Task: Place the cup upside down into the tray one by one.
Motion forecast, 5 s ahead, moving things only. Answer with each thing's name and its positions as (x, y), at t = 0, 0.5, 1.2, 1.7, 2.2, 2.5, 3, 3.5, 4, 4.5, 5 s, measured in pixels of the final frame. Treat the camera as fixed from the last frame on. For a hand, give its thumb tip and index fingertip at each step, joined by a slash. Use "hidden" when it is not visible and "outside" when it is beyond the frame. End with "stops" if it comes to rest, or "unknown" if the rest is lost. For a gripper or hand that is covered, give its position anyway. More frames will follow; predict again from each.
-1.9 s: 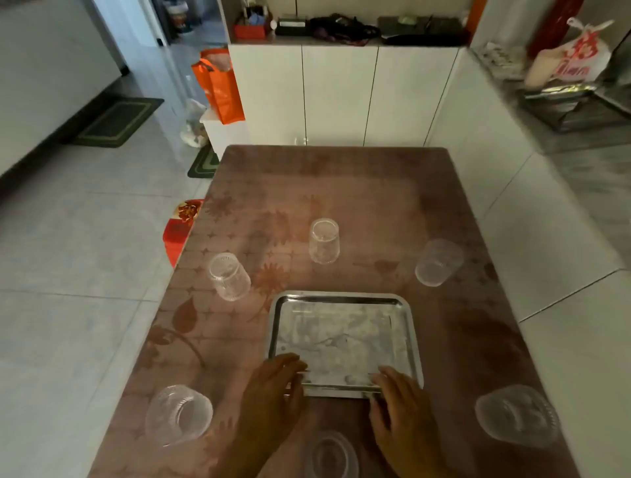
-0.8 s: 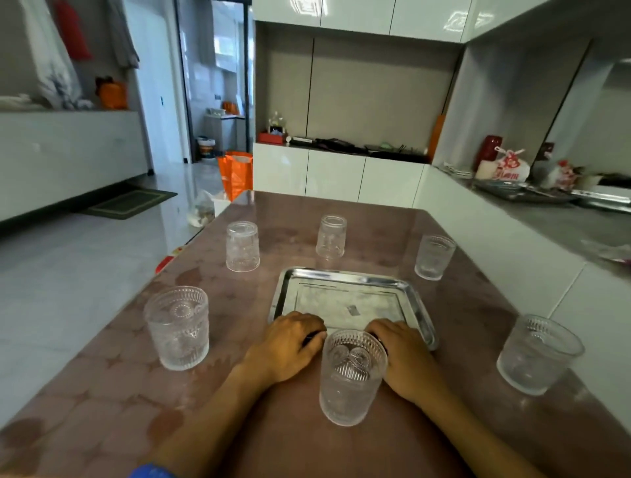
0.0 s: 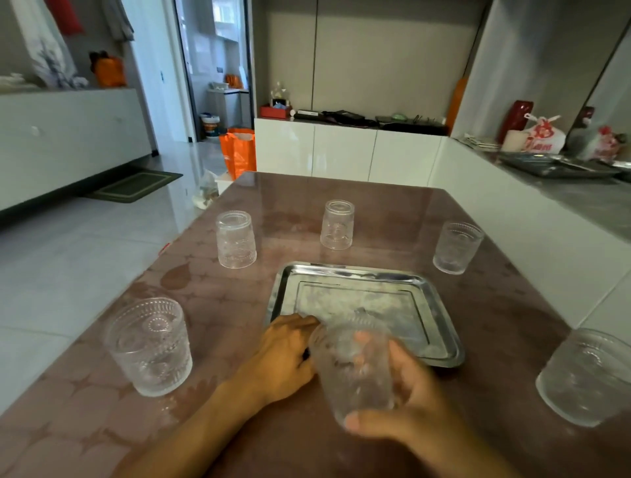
clear ribbed glass cup: (353, 373) (316, 239) (306, 270) stops
clear ribbed glass cup: (151, 347) (151, 347) (151, 347) (200, 339) (258, 329) (359, 311) (355, 275) stops
clear ribbed glass cup: (587, 377) (587, 377) (587, 377) (587, 377) (587, 377) (587, 377) (587, 377) (587, 377) (584, 373) (526, 330) (403, 287)
left hand: (329, 344)/(329, 346) (330, 342)/(326, 347) (325, 342)/(319, 351) (230, 346)/(206, 293) (294, 359)/(278, 287) (360, 350)/(355, 296) (319, 326)/(325, 310) (316, 326)/(323, 314) (308, 322)/(315, 318) (313, 315)/(315, 313) (300, 312)/(304, 303)
right hand: (351, 429)/(347, 331) (308, 249)/(325, 205) (291, 284)/(309, 231) (317, 346)/(321, 318) (315, 309)/(275, 337) (371, 281)/(350, 282) (336, 287)/(366, 248) (336, 296)/(365, 262) (543, 374)/outside (504, 358)/(562, 322) (390, 276)/(423, 244)

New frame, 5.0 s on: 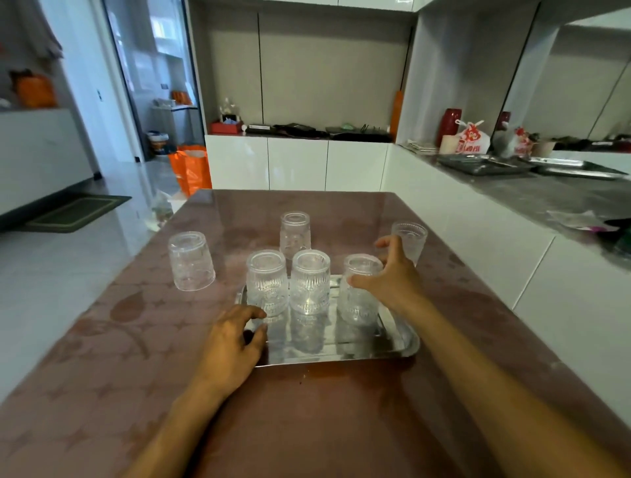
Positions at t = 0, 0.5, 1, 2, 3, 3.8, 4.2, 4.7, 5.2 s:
clear ribbed glass cup: (191, 261) (191, 261) (191, 261) (251, 316) (263, 317) stops
clear ribbed glass cup: (295, 234) (295, 234) (295, 234) (295, 234) (295, 234) (293, 218) (339, 246) (319, 314) (316, 314)
left hand: (263, 327)/(266, 317) (266, 332)/(266, 324) (199, 283)/(169, 268) (280, 337)/(250, 297) (226, 292)/(230, 277) (230, 287)/(234, 281) (224, 287)/(229, 283) (236, 300)/(246, 298) (226, 291)/(247, 295)
right hand: (345, 280)/(372, 246) (344, 279)/(370, 253) (291, 352)/(296, 347) (303, 345)/(306, 333) (303, 215)/(314, 180) (287, 207)/(297, 191) (329, 236)/(347, 217) (305, 309)/(326, 291) (381, 260)/(392, 255)

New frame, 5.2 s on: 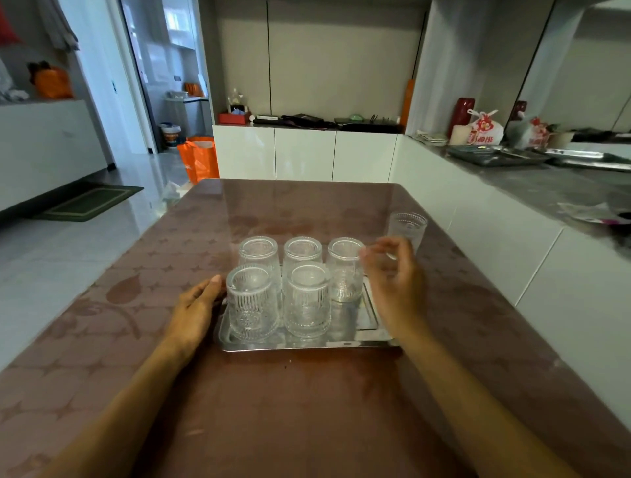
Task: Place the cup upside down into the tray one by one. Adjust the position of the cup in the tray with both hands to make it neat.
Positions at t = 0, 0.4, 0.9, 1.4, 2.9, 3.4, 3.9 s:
clear ribbed glass cup: (346, 269) (346, 269) (346, 269) (346, 269) (345, 255) stops
clear ribbed glass cup: (405, 234) (405, 234) (397, 232) (382, 287) (352, 299) stops
left hand: (218, 276)/(238, 280) (216, 269)/(243, 277) (202, 266)/(223, 267) (215, 271)/(239, 275) unknown
right hand: (371, 247)/(384, 242) (395, 252)/(424, 240) (390, 249)/(408, 226) (374, 276)/(395, 239) (361, 334)/(364, 255) (302, 282)/(291, 238) (327, 267)/(317, 232)

